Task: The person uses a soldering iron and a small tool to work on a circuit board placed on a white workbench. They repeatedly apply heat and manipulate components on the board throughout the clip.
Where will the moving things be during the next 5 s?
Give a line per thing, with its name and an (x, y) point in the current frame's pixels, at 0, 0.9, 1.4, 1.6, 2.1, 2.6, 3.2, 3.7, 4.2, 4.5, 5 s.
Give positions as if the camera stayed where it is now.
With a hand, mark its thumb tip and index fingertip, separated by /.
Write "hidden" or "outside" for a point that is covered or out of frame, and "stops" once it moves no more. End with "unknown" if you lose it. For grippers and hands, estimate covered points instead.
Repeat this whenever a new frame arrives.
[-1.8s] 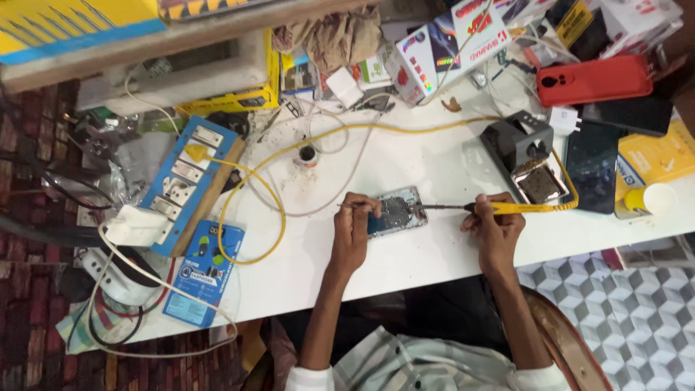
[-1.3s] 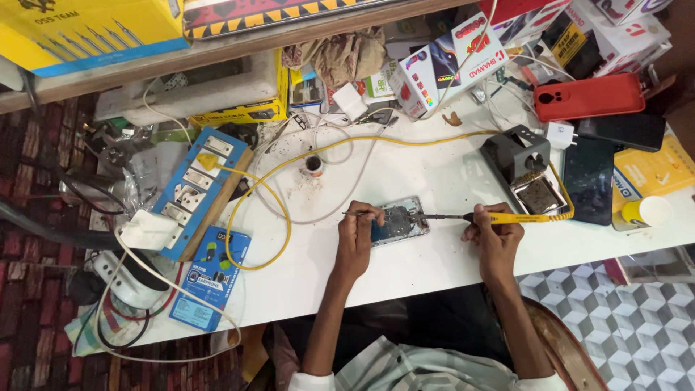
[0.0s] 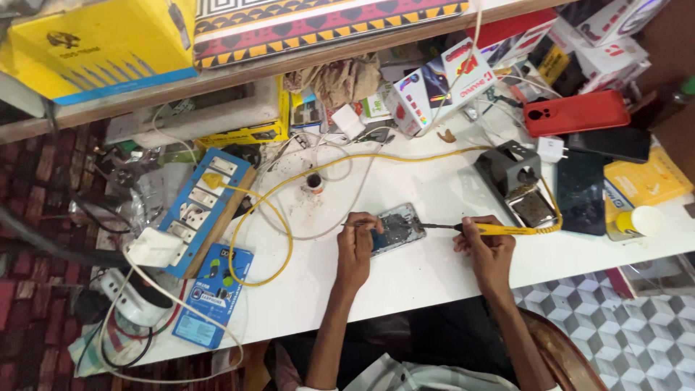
right hand: (468, 220)/(463, 225) (465, 220)/(463, 227) (471, 218)/(472, 227) (473, 219)/(475, 228) stops

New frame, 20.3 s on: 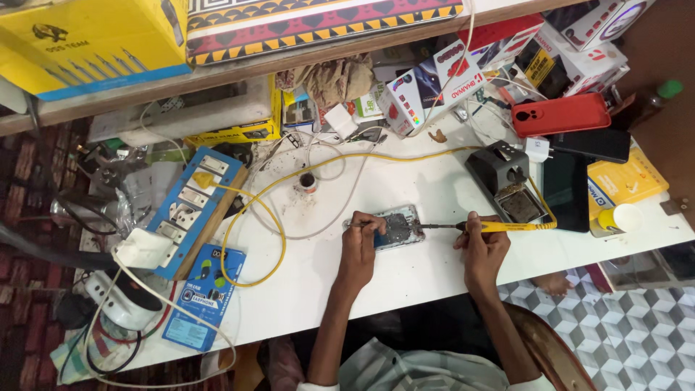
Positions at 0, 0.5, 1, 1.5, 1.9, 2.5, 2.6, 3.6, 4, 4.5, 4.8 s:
yellow soldering iron: (484, 226) (483, 228) (483, 228) (479, 233) (479, 241) (483, 227) (482, 226) (484, 224) (481, 225) (486, 229) (487, 229)
right hand: (474, 213)/(467, 226) (471, 217)/(469, 225) (472, 218)/(472, 224) (464, 230)/(467, 225) (460, 238)/(463, 233) (470, 220)/(467, 224) (470, 221)/(467, 224) (473, 216)/(468, 221) (467, 218)/(465, 222) (479, 218)/(472, 222) (480, 219)/(472, 224)

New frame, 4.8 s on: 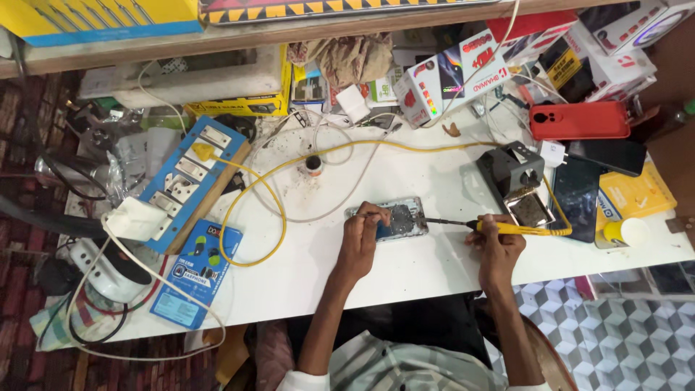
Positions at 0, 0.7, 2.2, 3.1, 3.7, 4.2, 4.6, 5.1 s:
yellow soldering iron: (496, 227) (493, 224) (502, 227) (485, 223) (492, 225) (485, 225) (478, 226) (480, 229)
left hand: (377, 211)/(384, 221) (374, 212)/(382, 222) (372, 207)/(378, 209) (361, 201)/(371, 202) (351, 205)/(366, 204) (365, 210)/(376, 212) (354, 206)/(366, 207) (350, 205)/(362, 207)
right hand: (490, 216)/(481, 220) (487, 214)/(478, 218) (500, 217)/(491, 222) (476, 215)/(469, 217) (484, 213)/(475, 218) (474, 213)/(465, 217) (464, 215)/(458, 218) (469, 218)/(463, 224)

